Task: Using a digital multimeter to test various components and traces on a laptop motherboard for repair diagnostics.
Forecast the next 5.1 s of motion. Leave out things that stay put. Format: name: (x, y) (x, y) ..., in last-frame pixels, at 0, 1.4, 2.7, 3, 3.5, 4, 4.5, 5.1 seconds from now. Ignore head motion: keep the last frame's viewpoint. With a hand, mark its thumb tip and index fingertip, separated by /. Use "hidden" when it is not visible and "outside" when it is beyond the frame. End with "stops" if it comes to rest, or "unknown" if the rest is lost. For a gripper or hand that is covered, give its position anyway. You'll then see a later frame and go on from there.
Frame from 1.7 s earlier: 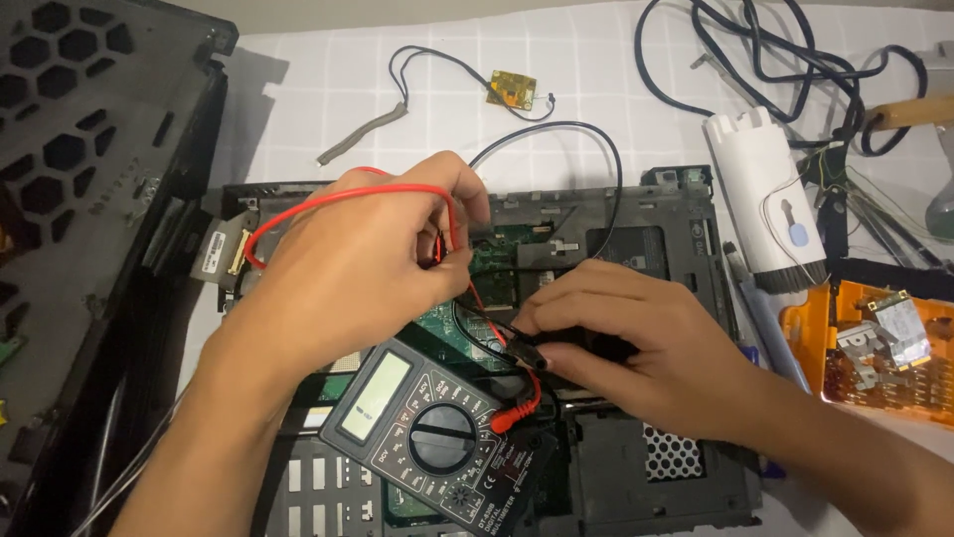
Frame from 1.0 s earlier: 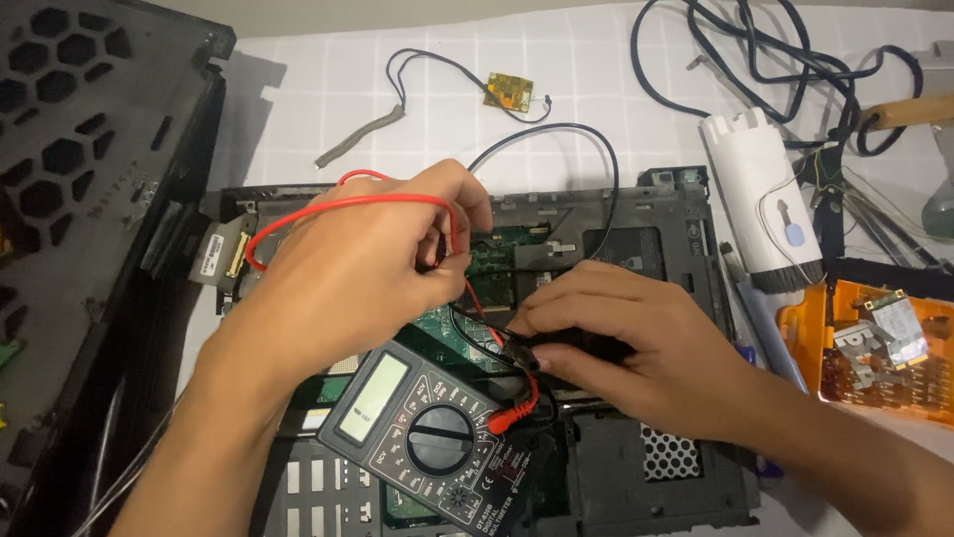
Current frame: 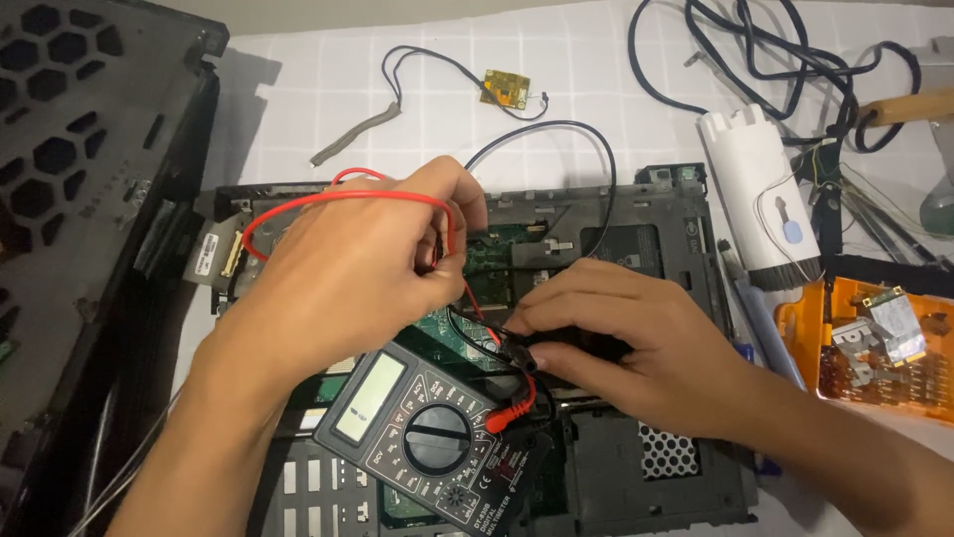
red multimeter test lead: (401, 195) (403, 196) (369, 131) (369, 133) (396, 202) (396, 210) stops
left hand: (429, 265)/(462, 242) (431, 256)/(458, 237) (479, 206)/(475, 188) (478, 211)/(469, 192) (455, 254)/(473, 255) (433, 255)/(465, 260) stops

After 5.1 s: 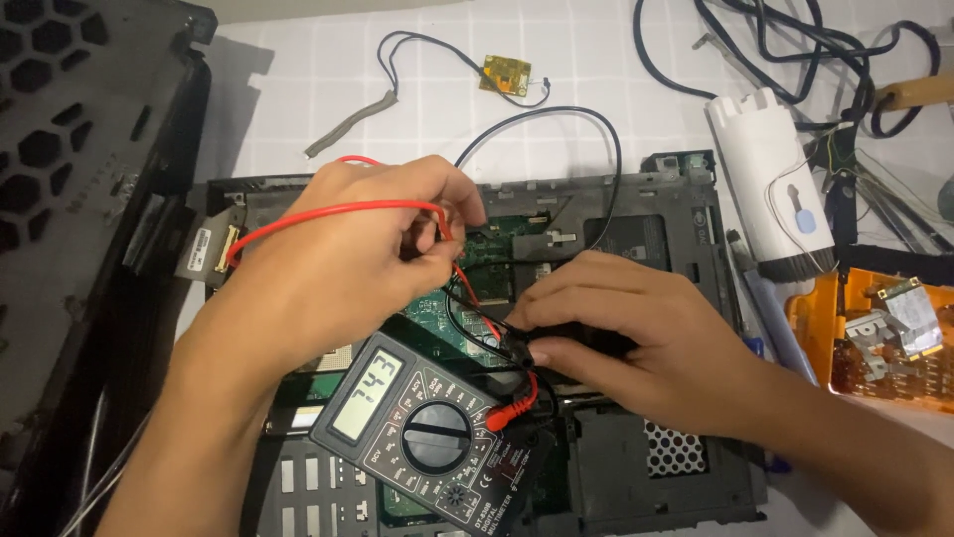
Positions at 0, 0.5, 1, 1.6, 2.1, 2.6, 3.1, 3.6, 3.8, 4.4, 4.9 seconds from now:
red multimeter test lead: (394, 204) (394, 203) (394, 208) (389, 182) (413, 210) (415, 215) (413, 214) (422, 198) (422, 201) (420, 199) (405, 153)
left hand: (429, 247)/(466, 246) (432, 247)/(451, 244) (428, 255)/(448, 256) (468, 238)/(471, 218) (477, 241)/(481, 218) (474, 235)/(484, 219) (484, 239)/(487, 225) (495, 234)/(498, 232) (492, 230)/(501, 231) (489, 228)/(500, 229) (501, 226)/(471, 238)

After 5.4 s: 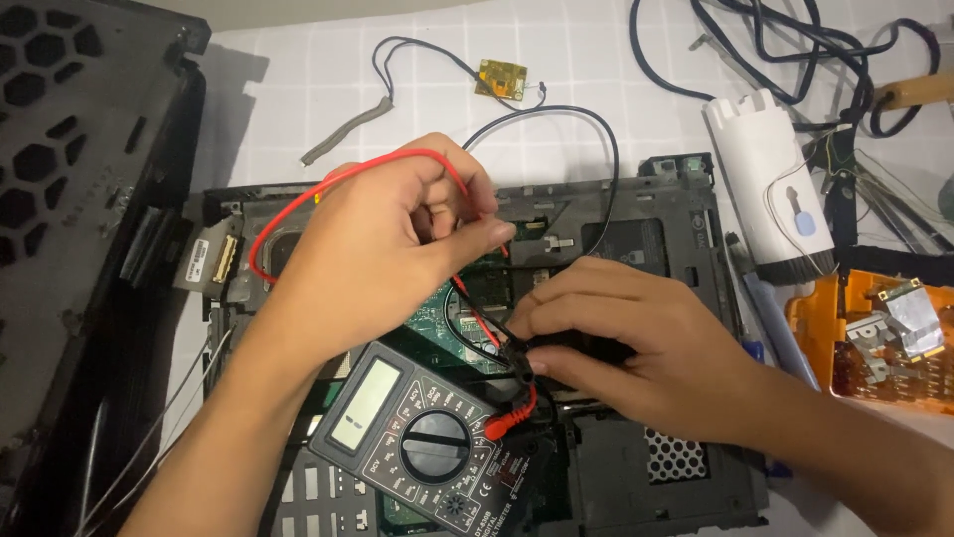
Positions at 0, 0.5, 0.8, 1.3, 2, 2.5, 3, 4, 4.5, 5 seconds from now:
red multimeter test lead: (392, 157) (389, 159) (389, 177) (389, 181) (379, 172) (391, 188) (392, 185) (389, 176) (382, 179) (381, 189)
black multimeter test lead: (516, 358) (508, 340) stops
left hand: (499, 226)/(427, 254) (535, 241)/(492, 230) (551, 248)/(497, 246) (552, 254)/(498, 250) (541, 250)/(490, 242) (543, 250)/(498, 248) (542, 246)/(496, 247) (546, 248)/(491, 242) (542, 248)/(493, 245) (547, 258)/(490, 257)
right hand: (530, 360)/(515, 337) (577, 288)/(555, 273) (595, 281)/(581, 272) (609, 270)/(589, 240) (634, 234)/(608, 263) (580, 273)/(561, 265) (582, 270)/(565, 270) (586, 273)/(583, 262) (591, 265)/(582, 264) (586, 260)/(579, 258)

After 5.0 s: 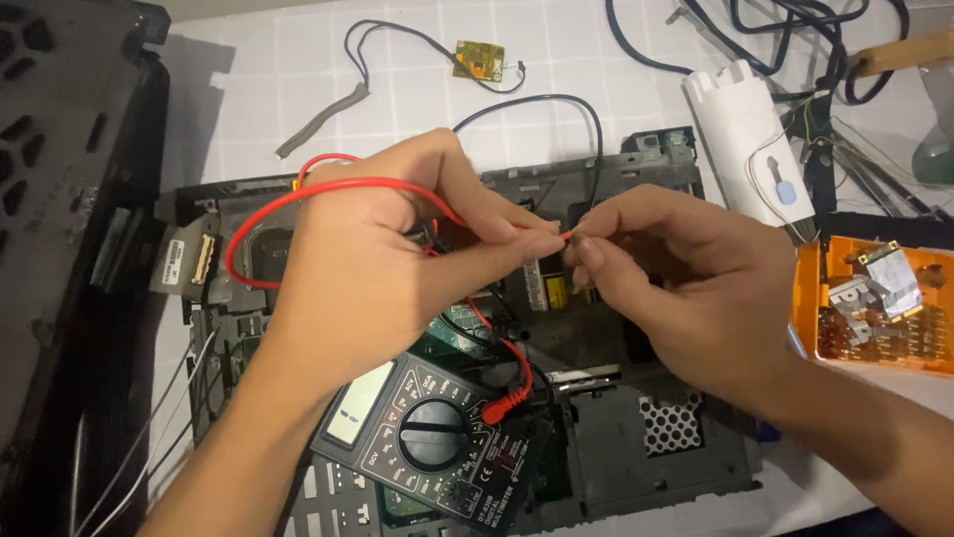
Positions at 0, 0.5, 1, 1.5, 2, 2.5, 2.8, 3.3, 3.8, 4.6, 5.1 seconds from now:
red multimeter test lead: (370, 182) (366, 179) (364, 183) (349, 130) (355, 132) (377, 209) (377, 210) (382, 215) (383, 221) (383, 213) (379, 210)
left hand: (545, 245)/(488, 247) (537, 242)/(485, 242) (535, 237)/(482, 242) (486, 191)/(441, 156) (474, 196)/(443, 160) (457, 223)/(457, 201) (459, 225)/(460, 204) (464, 223)/(462, 205) (468, 219)/(461, 198) stops
right hand: (583, 245)/(575, 243) (581, 246)/(573, 242) (581, 246)/(575, 236) (549, 392)/(511, 304) (533, 353)/(490, 331) (530, 359)/(488, 337) (529, 360)/(487, 335) (528, 357)/(487, 334) (528, 356)/(488, 331) (533, 347)/(489, 314) (535, 350)/(492, 323)

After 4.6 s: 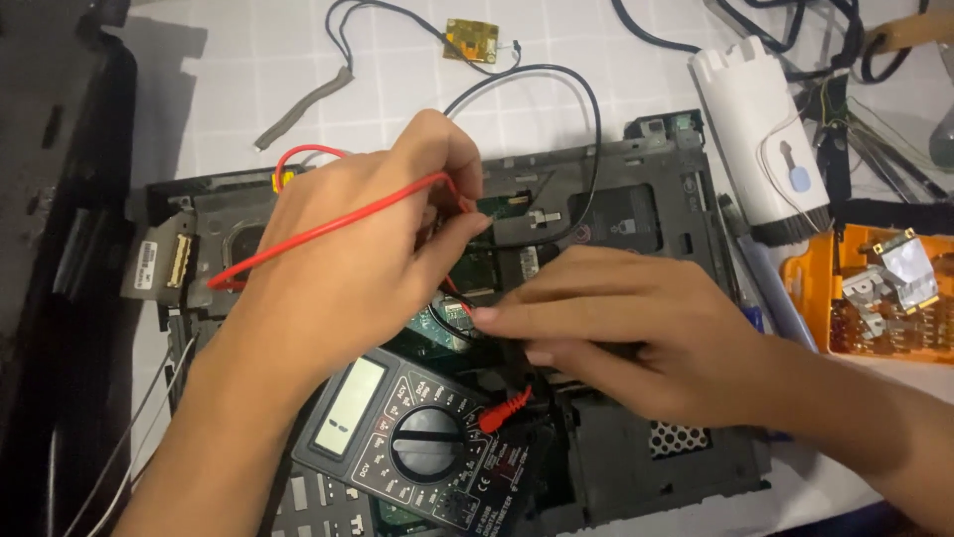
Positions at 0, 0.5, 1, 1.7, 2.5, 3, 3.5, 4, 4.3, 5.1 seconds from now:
red multimeter test lead: (370, 207) (365, 204) (361, 206) (362, 206) (359, 200) (360, 216) (368, 229) (369, 220) stops
left hand: (461, 216)/(455, 188) (465, 218)/(455, 189) (464, 221)/(452, 194) (465, 223)/(451, 196) (463, 225)/(451, 199) (449, 223)/(455, 200) (444, 222)/(455, 212) (453, 216)/(456, 198) (452, 218)/(454, 203) (446, 221)/(450, 208)

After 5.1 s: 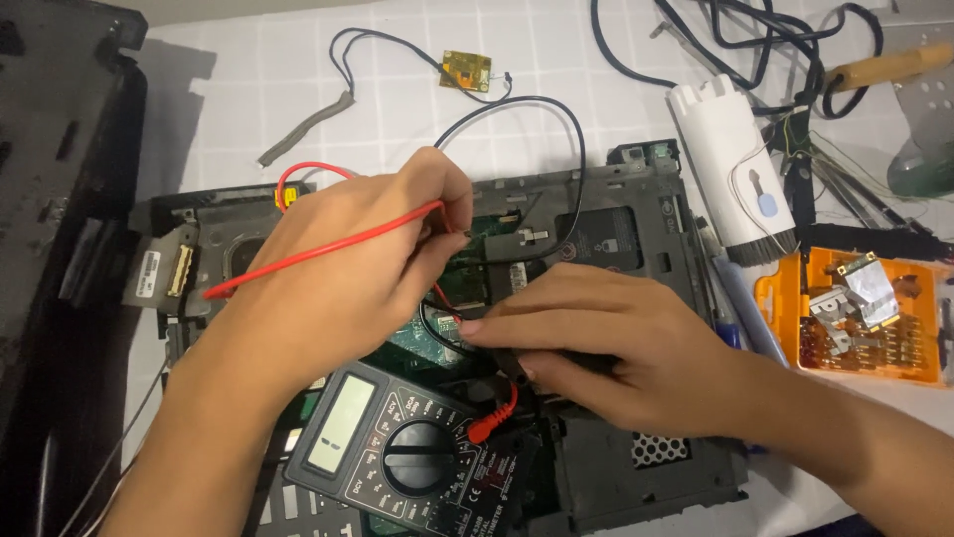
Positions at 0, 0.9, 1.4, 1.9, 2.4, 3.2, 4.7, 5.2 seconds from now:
red multimeter test lead: (361, 236) (364, 235) (351, 234) (356, 236) (359, 236) (354, 243) (337, 231) (339, 231)
left hand: (437, 239)/(442, 227) (441, 236)/(446, 224) (427, 235)/(439, 217) (428, 238)/(436, 223) (437, 237)/(441, 219) (412, 231)/(436, 215) (406, 237)/(423, 223) (387, 237)/(423, 227)

